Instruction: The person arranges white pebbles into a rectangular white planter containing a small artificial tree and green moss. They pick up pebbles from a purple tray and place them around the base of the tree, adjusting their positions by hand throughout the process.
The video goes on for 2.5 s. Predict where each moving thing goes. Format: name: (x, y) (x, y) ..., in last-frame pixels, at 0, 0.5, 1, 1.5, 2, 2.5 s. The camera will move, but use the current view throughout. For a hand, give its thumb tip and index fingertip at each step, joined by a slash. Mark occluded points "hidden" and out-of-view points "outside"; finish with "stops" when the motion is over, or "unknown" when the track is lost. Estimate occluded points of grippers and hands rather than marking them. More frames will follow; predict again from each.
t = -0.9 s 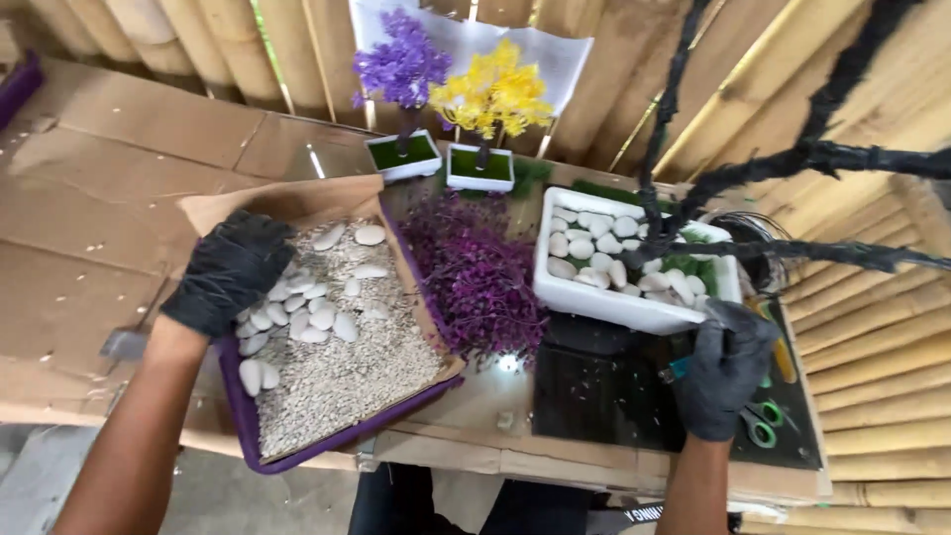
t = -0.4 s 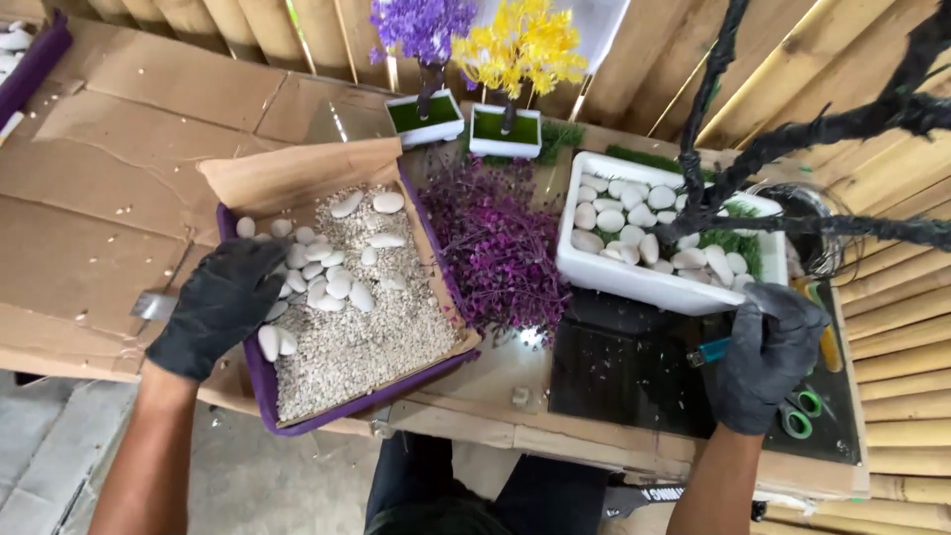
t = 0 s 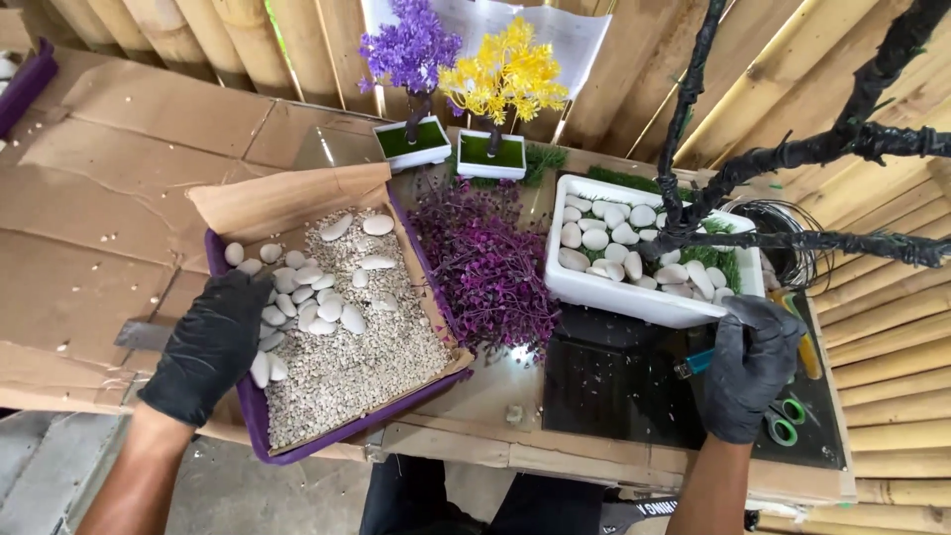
small white pebble: hidden hidden hidden (235, 292) (330, 306) hidden
left hand: (255, 294)/(258, 272) (252, 313)/(247, 298) (279, 293)/(280, 277) (264, 308)/(266, 277) (335, 324)/(331, 287) (276, 295)/(290, 272)
right hand: (734, 314)/(731, 303) (732, 311)/(729, 303) (734, 313)/(733, 304) (718, 317)/(730, 317) (350, 337)/(358, 313) (356, 308)/(352, 298)

